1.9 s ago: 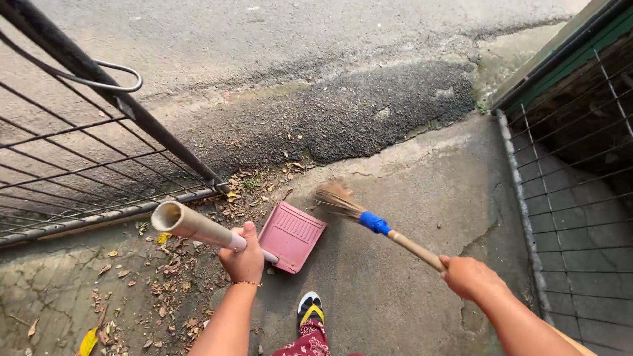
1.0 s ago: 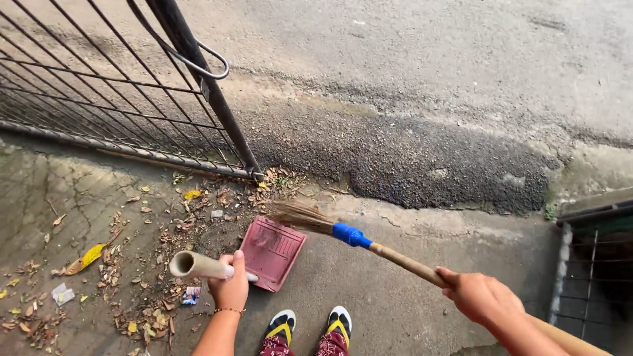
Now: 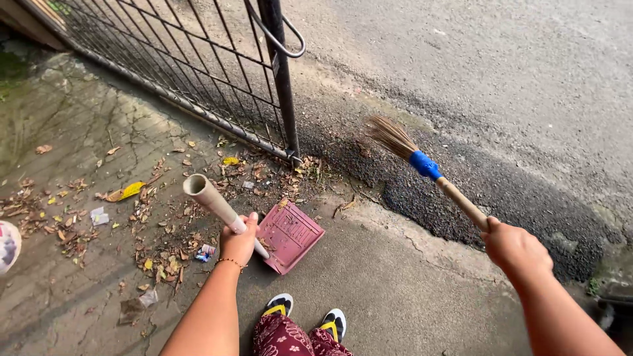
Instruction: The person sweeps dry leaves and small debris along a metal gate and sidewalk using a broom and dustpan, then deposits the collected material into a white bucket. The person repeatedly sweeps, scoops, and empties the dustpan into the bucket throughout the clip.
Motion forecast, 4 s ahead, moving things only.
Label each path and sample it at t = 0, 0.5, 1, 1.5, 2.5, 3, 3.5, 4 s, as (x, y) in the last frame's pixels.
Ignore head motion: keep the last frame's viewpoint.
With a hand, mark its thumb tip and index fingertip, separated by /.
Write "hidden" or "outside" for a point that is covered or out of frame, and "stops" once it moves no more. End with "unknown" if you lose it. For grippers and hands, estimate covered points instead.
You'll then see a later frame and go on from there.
stick broom with blue collar and wooden handle: (426, 166) (386, 186) (354, 206) (355, 211) (357, 223) (355, 244) (337, 244) (293, 250)
pink long-handled dustpan: (289, 237) (277, 234) (266, 223) (272, 222) (266, 225) (252, 245) (243, 263) (236, 259)
left hand: (254, 216)/(257, 232) (230, 214)/(235, 231) (243, 214)/(245, 235) (254, 212)/(256, 230) (241, 223)/(238, 238) (234, 233)/(232, 241) (221, 258)/(220, 268) (191, 251)/(193, 262)
right hand: (482, 225)/(490, 234) (474, 242)/(479, 224) (437, 239)/(440, 236) (424, 233)/(429, 259) (448, 276)/(450, 262) (405, 284)/(411, 297) (395, 317)/(401, 317) (367, 326)/(383, 300)

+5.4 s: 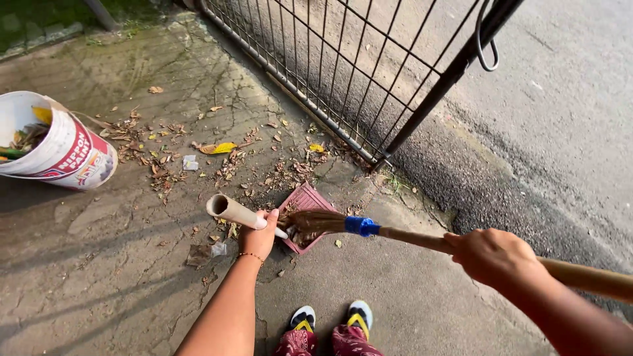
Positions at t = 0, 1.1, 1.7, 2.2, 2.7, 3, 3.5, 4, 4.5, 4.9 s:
stick broom with blue collar and wooden handle: (362, 226) (228, 130) (168, 185) (196, 97) (180, 151) (123, 124) (45, 104) (118, 149) (103, 75) (132, 141)
pink long-handled dustpan: (306, 217) (134, 266) (99, 228) (106, 221) (101, 194) (92, 196) (71, 194) (60, 190) (65, 177) (64, 178)
left hand: (278, 211)/(274, 225) (81, 288)/(98, 305) (83, 232)/(94, 250) (78, 245)/(83, 260) (73, 214)/(85, 227) (44, 217)/(57, 233) (54, 208)/(58, 219) (46, 183)/(49, 197) (55, 169)/(59, 179) (63, 162)/(70, 173)
right hand: (463, 248)/(471, 260) (289, 112)/(313, 119) (232, 173)/(236, 166) (238, 96)/(256, 99) (238, 136)/(242, 133) (182, 102)/(188, 101) (94, 95)/(105, 96) (166, 113)/(160, 115) (143, 75)/(147, 76) (174, 147)/(180, 143)

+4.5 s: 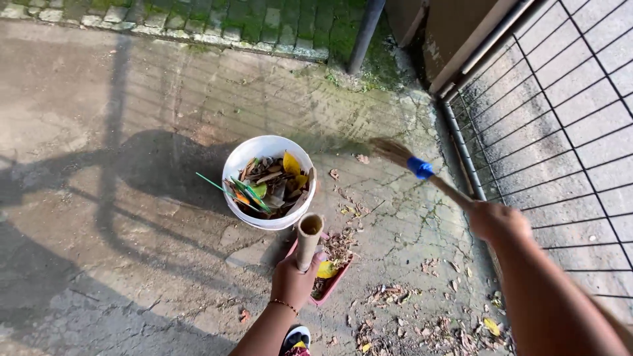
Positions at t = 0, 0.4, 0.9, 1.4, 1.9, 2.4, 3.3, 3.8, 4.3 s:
stick broom with blue collar and wooden handle: (420, 168) (385, 243) (386, 344) outside (419, 314) (414, 311) (367, 290) (375, 297) (458, 325)
pink long-handled dustpan: (325, 271) (321, 269) (325, 281) (382, 335) (275, 269) (225, 182) (151, 130) outside outside
left hand: (323, 256)/(315, 265) (335, 255)/(326, 261) (312, 268)/(310, 277) (237, 322)/(241, 320) (264, 247)/(248, 274) outside outside (179, 337)/(160, 347) (173, 350)/(165, 351)
right hand: (488, 224)/(473, 210) (445, 308)/(447, 299) outside outside outside outside outside outside outside

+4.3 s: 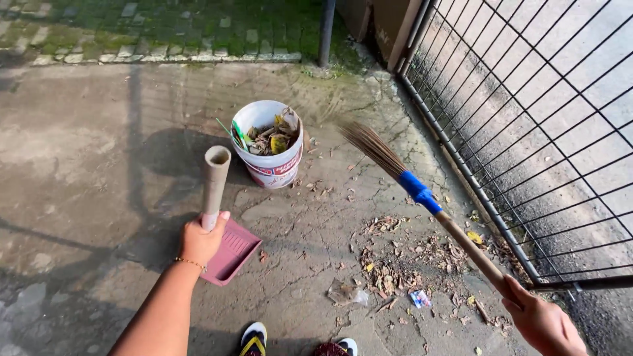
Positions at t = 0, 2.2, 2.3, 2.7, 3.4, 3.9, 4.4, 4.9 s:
stick broom with blue collar and wooden handle: (420, 193) outside outside outside outside outside outside outside
pink long-handled dustpan: (229, 252) (475, 212) (448, 269) (511, 291) (562, 292) (600, 297) (627, 312) outside
left hand: (226, 213)/(220, 220) (458, 237)/(449, 230) (477, 240)/(469, 230) (544, 241)/(528, 234) (581, 226)/(561, 226) (592, 260)/(567, 264) outside/(615, 293) outside/(631, 292)
right hand: (503, 300)/(509, 274) outside outside outside outside outside outside outside

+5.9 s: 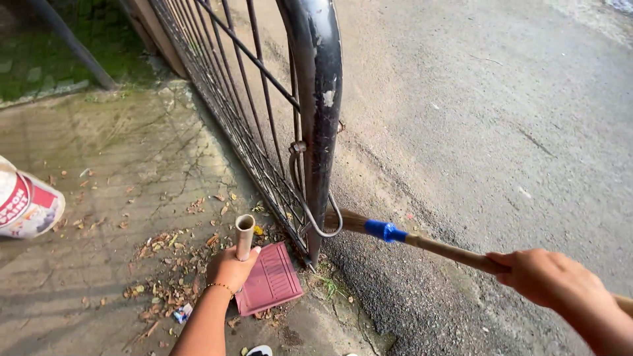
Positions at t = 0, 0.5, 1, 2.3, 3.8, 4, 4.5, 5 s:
stick broom with blue collar and wooden handle: (386, 231) (380, 256) (344, 182) (375, 211) (467, 307) (439, 272) (481, 289) (459, 290)
pink long-handled dustpan: (267, 279) (273, 283) (277, 282) (335, 320) outside outside outside outside
left hand: (259, 248)/(250, 269) (265, 261)/(256, 282) (239, 266)/(237, 281) outside outside outside outside outside
right hand: (483, 263)/(501, 267) (472, 276)/(480, 290) (412, 217)/(412, 212) (430, 204)/(428, 202) (566, 262)/(540, 255) (526, 251)/(509, 247) (582, 241)/(557, 230) (544, 261)/(537, 250)

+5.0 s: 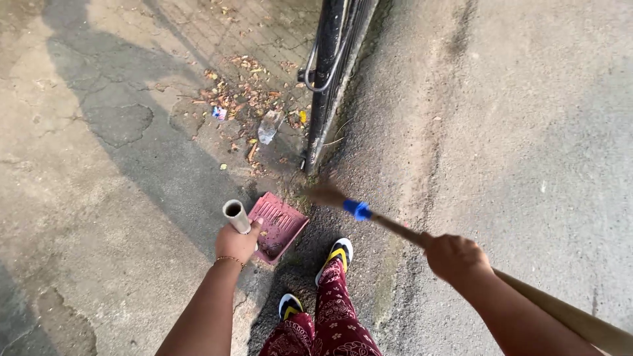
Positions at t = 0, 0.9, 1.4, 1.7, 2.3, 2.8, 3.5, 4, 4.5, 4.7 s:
stick broom with blue collar and wooden handle: (358, 210) (355, 215) (345, 234) (409, 187) (389, 107) (361, 187) (288, 152) (253, 123) (138, 55) (122, 52)
pink long-handled dustpan: (276, 227) (278, 228) (275, 227) (280, 228) (292, 201) (283, 209) (209, 239) (113, 217) (40, 132) (18, 106)
left hand: (259, 225)/(255, 225) (249, 223)/(246, 233) (255, 220)/(252, 230) (251, 221)/(249, 228) (280, 203)/(275, 218) (270, 205)/(265, 216) (127, 274)/(131, 281) (18, 288)/(32, 296) outside outside
right hand: (427, 245)/(435, 245) (444, 245)/(437, 234) (435, 273)/(430, 252) (513, 222)/(507, 210) (442, 136)/(442, 131) (423, 207)/(424, 204) (361, 168)/(369, 165) (305, 112)/(316, 112) (222, 40)/(207, 29) (202, 52)/(203, 49)

